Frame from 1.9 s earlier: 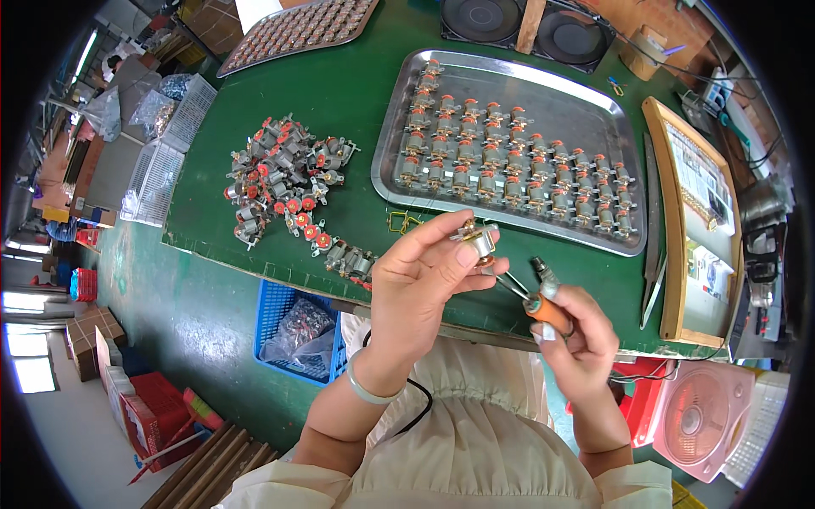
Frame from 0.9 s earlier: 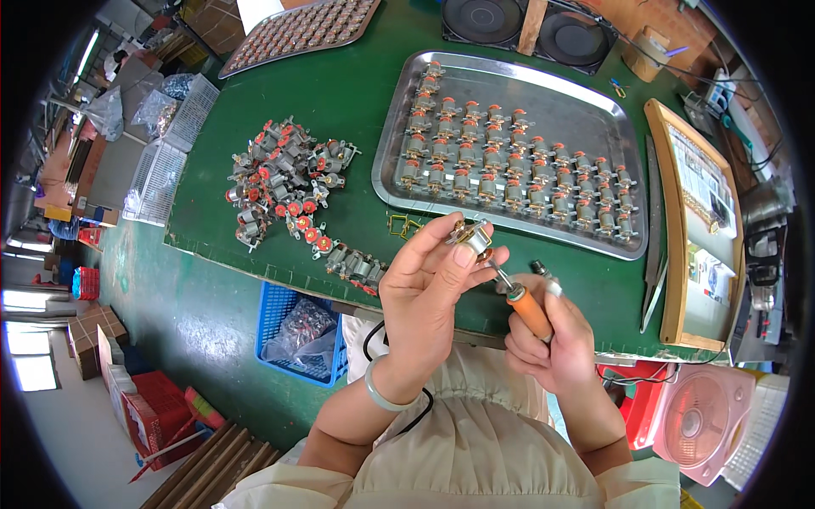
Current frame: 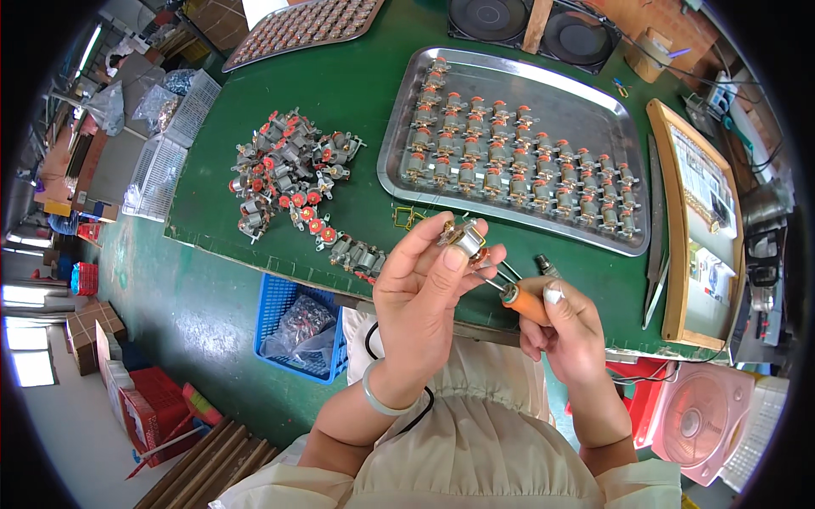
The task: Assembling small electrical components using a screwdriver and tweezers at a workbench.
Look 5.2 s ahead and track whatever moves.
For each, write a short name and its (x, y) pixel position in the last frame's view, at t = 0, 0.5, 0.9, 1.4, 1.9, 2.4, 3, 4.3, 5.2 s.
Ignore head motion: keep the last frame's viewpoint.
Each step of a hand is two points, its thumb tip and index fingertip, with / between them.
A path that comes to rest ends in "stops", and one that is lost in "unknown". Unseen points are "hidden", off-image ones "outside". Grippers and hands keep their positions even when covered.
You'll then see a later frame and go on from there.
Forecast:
orange-handled screwdriver: (523, 303) (531, 297) (537, 296) (522, 296) (591, 293) (556, 255) (551, 242) (550, 253) (592, 287)
small metal component with orange cap: (467, 241) (468, 240) (473, 239) (468, 239) (503, 286) (506, 289) (503, 284) (505, 284) (522, 291)
left hand: (452, 253)/(445, 209) (450, 247)/(449, 208) (459, 250)/(452, 209) (457, 250)/(449, 212) (490, 298)/(499, 263) (497, 300)/(508, 273) (497, 297)/(504, 271) (498, 296)/(502, 270) (498, 275)/(522, 260)
right hand: (550, 288)/(513, 296) (546, 311)/(537, 280) (549, 308)/(543, 276) (546, 294)/(524, 307) (586, 295)/(601, 253) (562, 266)/(574, 199) (565, 248)/(568, 191) (530, 226)/(575, 239) (555, 275)/(546, 258)

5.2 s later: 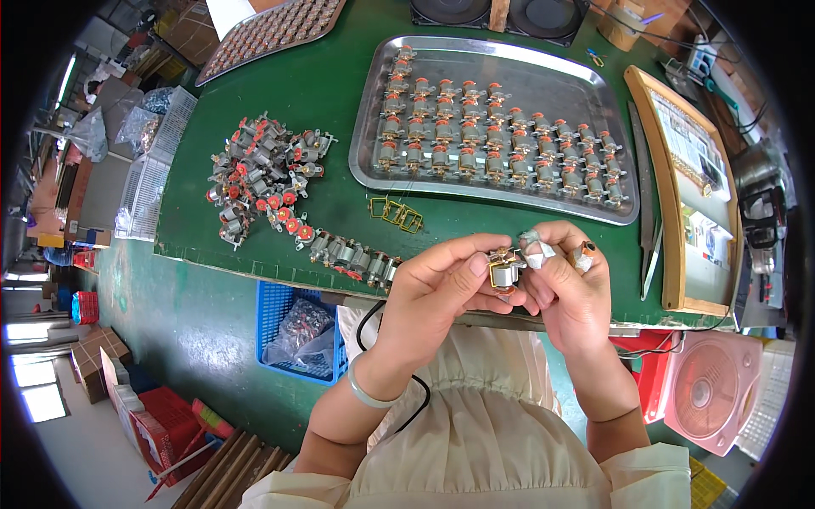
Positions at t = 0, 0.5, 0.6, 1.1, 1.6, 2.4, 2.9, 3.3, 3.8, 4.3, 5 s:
orange-handled screwdriver: (579, 260) (583, 268) (557, 288) (554, 281) (559, 272) (533, 287) (541, 261) (543, 265) (550, 291) (573, 281) (533, 164)
small metal component with orange cap: (504, 271) (503, 263) (503, 260) (506, 244) (508, 239) (493, 231) (475, 230) (454, 220) (473, 219) (479, 218) (502, 143)
metal tweezers: hidden hidden hidden hidden hidden hidden hidden (509, 236) (507, 247) (512, 270) (507, 269)
left hand: (477, 257)/(502, 238) (473, 249)/(493, 238) (477, 252)/(490, 240) (486, 252)/(480, 237) (489, 247)/(482, 236) (470, 240)/(466, 227) (454, 237)/(453, 219) (434, 230)/(438, 217) (464, 242)/(458, 223) (476, 256)/(462, 215) (479, 250)/(421, 174)
right hand: (538, 250)/(527, 234) (540, 267)/(533, 241) (512, 293)/(511, 257) (509, 275)/(502, 247) (519, 263)/(502, 246) (496, 256)/(512, 235) (497, 268)/(497, 250) (525, 269)/(528, 245) (522, 272)/(515, 249) (526, 294)/(513, 279) (535, 162)/(530, 145)

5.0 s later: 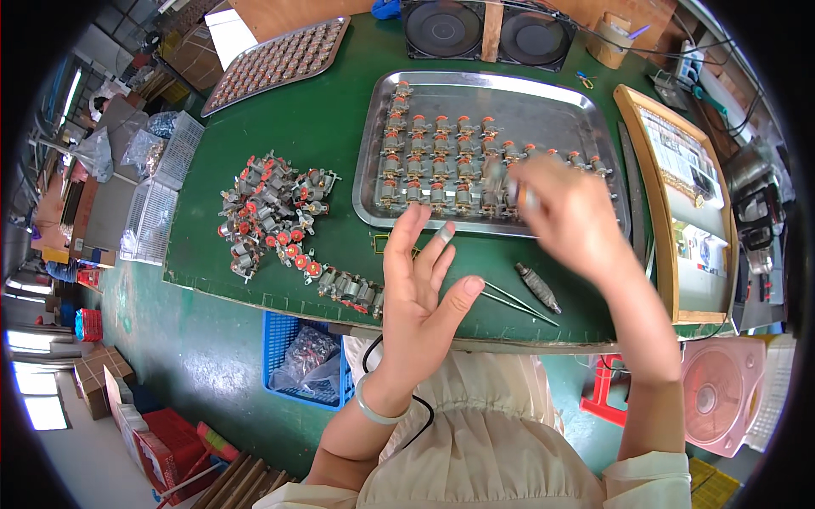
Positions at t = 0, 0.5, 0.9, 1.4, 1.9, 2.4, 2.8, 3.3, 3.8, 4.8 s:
orange-handled screwdriver: (525, 197) (527, 132) (440, 301) (432, 296) (454, 316) (442, 293) (424, 270) (494, 252) (512, 253) (525, 270)
small metal component with orange cap: (495, 179) (510, 132) (504, 134) stops
small metal component with orange cap: hidden (398, 306) (398, 306) (404, 309) (396, 306) (388, 286) (337, 280) (428, 276) (442, 269) (445, 269)
small rectangular brass frame: (411, 255) (411, 255) (411, 255) (411, 255) (411, 255) (411, 255) (417, 254) (430, 275) (442, 271) (445, 268)
left hand: (475, 282)/(421, 213) (378, 310)/(368, 279) (378, 319)/(380, 293) (395, 319)/(393, 290) (406, 323)/(393, 292) (374, 295)/(361, 274) (328, 290)/(318, 271) (413, 284)/(409, 267) (426, 273)/(424, 257) (439, 285)/(429, 265)
right hand: (527, 195)/(522, 179) (538, 134)/(529, 127) (425, 306)/(434, 269) (407, 336)/(412, 308) (427, 311)/(409, 290) (417, 302)/(413, 271) (438, 270)/(414, 230) (455, 273)/(445, 222) (464, 269)/(468, 224) (483, 271)/(487, 222)

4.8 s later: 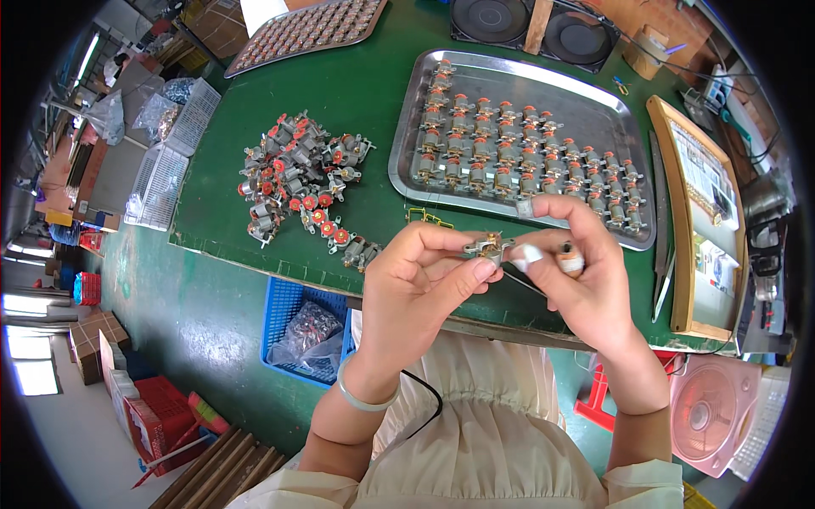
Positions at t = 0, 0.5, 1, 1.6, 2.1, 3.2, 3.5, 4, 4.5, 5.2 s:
orange-handled screwdriver: (569, 260) (566, 298) (535, 290) (526, 276) (517, 281) (527, 294) (528, 297) (596, 248) (573, 235) (566, 240)
small metal component with orange cap: (489, 249) (478, 236) (471, 222) (451, 217) (450, 221) (461, 233) (464, 236) (522, 283) stops
small rectangular brass frame: (490, 248) (475, 232) (477, 219) (455, 214) (454, 218) (462, 231) (464, 235) (520, 282) stops
left hand: (483, 265)/(474, 243) (470, 250)/(462, 200) (461, 232)/(450, 190) (433, 228)/(432, 191) (435, 233)/(425, 194) unknown
right hand: (527, 256)/(535, 207) (561, 306)/(564, 266) (555, 276)/(516, 272) (534, 284)/(530, 253) (524, 294)/(513, 260) (545, 271)/(520, 295) (544, 266)/(519, 295) (590, 261)/(608, 211) (570, 242)/(583, 182) (566, 227)/(580, 181)

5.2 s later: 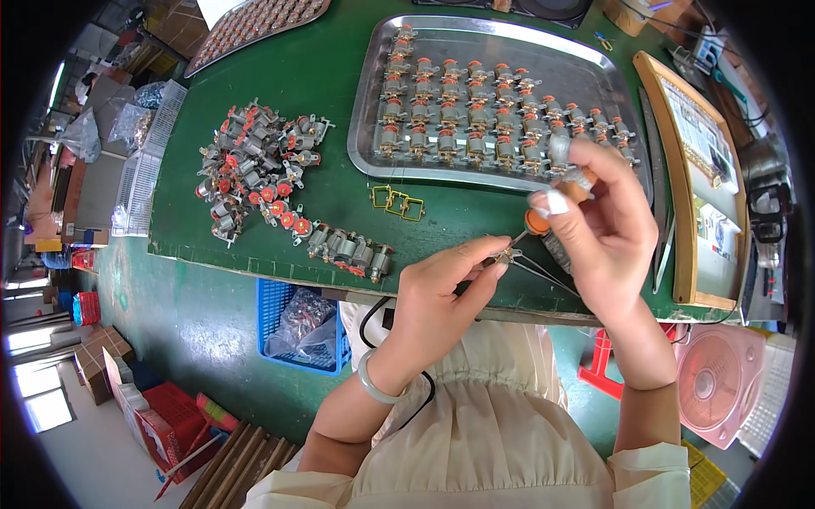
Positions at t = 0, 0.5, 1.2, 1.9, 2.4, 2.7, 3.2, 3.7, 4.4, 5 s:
orange-handled screwdriver: (550, 210) (543, 197) (544, 186) (548, 196) (594, 223) (588, 251) (594, 245) (614, 258) (534, 271) (532, 270)
small metal component with orange cap: (506, 255) (507, 254) (505, 248) (506, 250) (505, 249) (502, 246) (512, 251) (484, 222) (467, 201) (453, 200)
small rectangular brass frame: (504, 255) (505, 254) (503, 248) (505, 250) (503, 249) (494, 248) (502, 253) (484, 223) (472, 198) (457, 197)
left hand: (498, 271)/(502, 240) (497, 268)/(502, 235) (502, 264)/(503, 233) (499, 266)/(502, 234) (497, 267)/(503, 229) (472, 233)/(497, 210) (483, 243)/(504, 213) (469, 233)/(468, 184) (448, 212)/(453, 174) (442, 214)/(435, 174)
right hand: (549, 195)/(563, 141) (556, 180)/(552, 122) (550, 167)/(542, 118) (559, 205)/(546, 158) (597, 190)/(610, 194) (538, 249)/(532, 229) (548, 232)/(542, 218) (623, 235)/(593, 215) (532, 286)/(534, 273) (526, 279)/(530, 253)

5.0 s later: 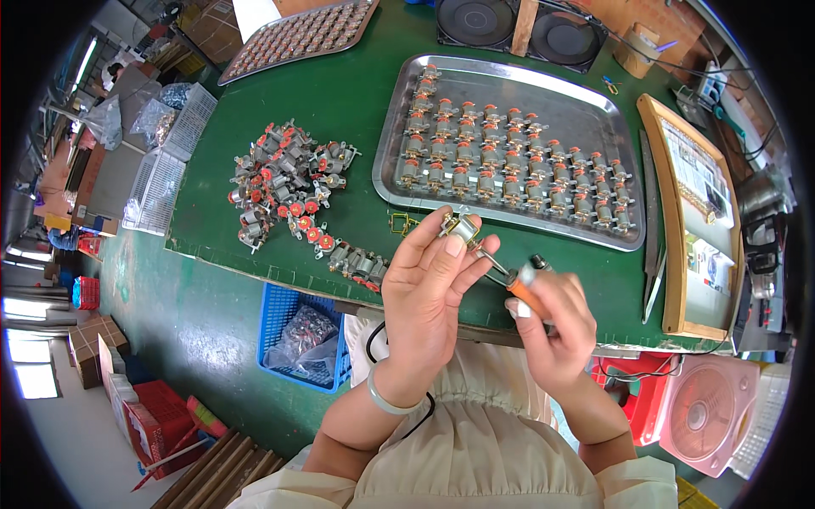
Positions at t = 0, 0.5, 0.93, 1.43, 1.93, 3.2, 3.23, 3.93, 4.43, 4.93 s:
orange-handled screwdriver: (526, 295) (525, 319) (540, 295) (549, 290) (544, 300) (553, 294) (545, 298) (549, 312) (571, 277) (548, 299)
small metal component with orange cap: (461, 230) (479, 243) (490, 257) (492, 259) (501, 256) (467, 251) (461, 248) (479, 244) (496, 253) (491, 250)
metal tweezers: (499, 279) (499, 279) (499, 279) (499, 279) (499, 279) (499, 279) (499, 279) (512, 268) (540, 308) (503, 286)
small rectangular brass frame: (465, 228) (473, 247) (486, 259) (488, 262) (500, 257) (463, 254) (458, 251) (479, 245) (491, 253) (485, 250)
left hand: (451, 241)/(447, 207) (455, 248)/(462, 210) (462, 252)/(470, 239) (472, 261)/(474, 246) (478, 261)/(472, 248) (452, 256)/(453, 236) (444, 255)/(447, 234) (466, 259)/(466, 245) (491, 284)/(475, 255) (489, 278)/(474, 247)
right hand: (521, 304)/(525, 280) (534, 313)/(519, 291) (496, 283)/(511, 260) (504, 282)/(502, 267) (506, 275)/(510, 252) (509, 275)/(504, 258) (509, 278)/(513, 253) (517, 282)/(523, 262) (539, 293)/(519, 303) (521, 289)/(526, 267)

